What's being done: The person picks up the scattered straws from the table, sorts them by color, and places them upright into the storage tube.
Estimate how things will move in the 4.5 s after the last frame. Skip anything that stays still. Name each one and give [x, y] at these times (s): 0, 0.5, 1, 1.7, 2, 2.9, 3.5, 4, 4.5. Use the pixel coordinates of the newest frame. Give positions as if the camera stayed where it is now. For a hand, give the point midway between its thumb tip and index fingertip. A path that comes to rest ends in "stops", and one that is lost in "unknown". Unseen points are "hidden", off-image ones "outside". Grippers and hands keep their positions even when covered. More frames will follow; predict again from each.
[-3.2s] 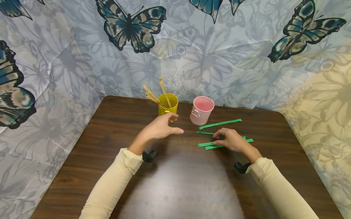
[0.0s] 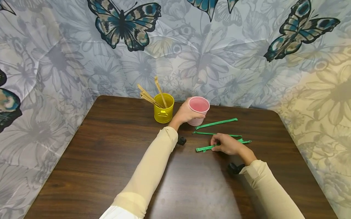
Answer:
green wrapped straw: [219, 145] [221, 145] [220, 137] [215, 107] [214, 98] [195, 94] [197, 99] [190, 102] [190, 102]
right hand: [217, 149] [217, 148] [217, 139] [216, 107] [216, 95] [198, 91] [200, 97] [205, 103] [211, 127]

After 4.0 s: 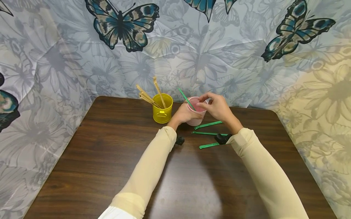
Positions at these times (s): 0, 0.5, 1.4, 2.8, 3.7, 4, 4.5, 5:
green wrapped straw: [222, 143] [222, 143] [222, 143] [223, 143] [214, 126] [208, 112] [208, 97] [200, 95]
right hand: [203, 103] [209, 126] [216, 144] [215, 145] [211, 125] [208, 111] [208, 90] [200, 88]

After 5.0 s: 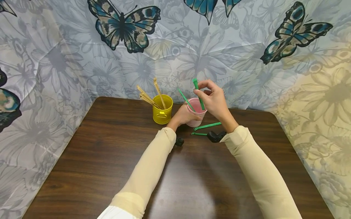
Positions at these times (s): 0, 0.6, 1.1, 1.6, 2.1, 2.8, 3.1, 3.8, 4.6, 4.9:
green wrapped straw: [200, 96] [194, 109] stops
green wrapped straw: [215, 135] [215, 135] [215, 135] [215, 135] [215, 135] [216, 136] [215, 136] [217, 136] [219, 119] [218, 107]
right hand: [200, 89] [195, 106] [194, 108] [204, 108] [213, 124] [210, 135] [210, 137] [212, 138] [221, 116] [220, 104]

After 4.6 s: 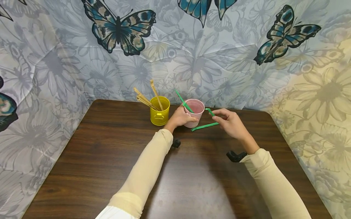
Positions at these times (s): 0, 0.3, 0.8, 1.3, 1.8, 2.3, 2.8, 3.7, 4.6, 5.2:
green wrapped straw: [216, 119] [214, 107] [202, 91] [195, 96] [194, 102] [186, 103] stops
green wrapped straw: [212, 125] [212, 125] [212, 125] [212, 125] [212, 125] [212, 125] [212, 125] [212, 124] [213, 129] [214, 133]
right hand: [217, 116] [216, 104] [206, 88] [198, 91] [196, 96] [199, 96] [209, 107] [210, 125] [209, 131] [209, 134]

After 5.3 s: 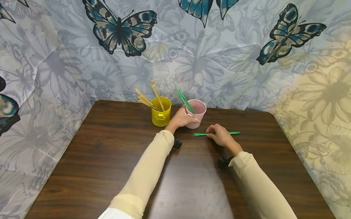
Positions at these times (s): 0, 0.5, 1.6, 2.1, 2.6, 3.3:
green wrapped straw: [217, 134] [220, 125] [212, 90] [199, 95] [196, 104] [193, 106]
right hand: [212, 134] [220, 124] [215, 88] [202, 92] [198, 102] [198, 105]

